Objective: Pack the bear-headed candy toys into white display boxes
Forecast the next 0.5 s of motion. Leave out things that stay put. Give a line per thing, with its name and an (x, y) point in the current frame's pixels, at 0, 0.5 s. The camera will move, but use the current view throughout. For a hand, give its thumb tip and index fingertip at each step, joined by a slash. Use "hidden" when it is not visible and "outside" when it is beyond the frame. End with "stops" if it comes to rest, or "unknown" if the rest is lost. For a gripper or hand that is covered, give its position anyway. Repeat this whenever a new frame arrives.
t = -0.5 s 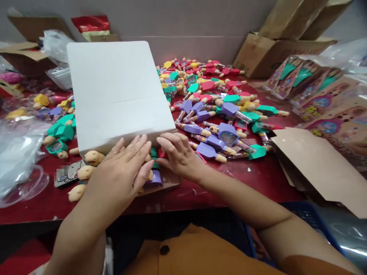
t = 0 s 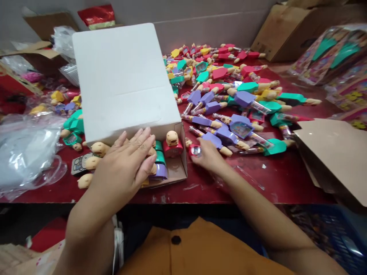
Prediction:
red shovel-shaped bear candy toy: (196, 151) (188, 169)
right hand: (195, 155)/(196, 142) (193, 163)/(199, 155)

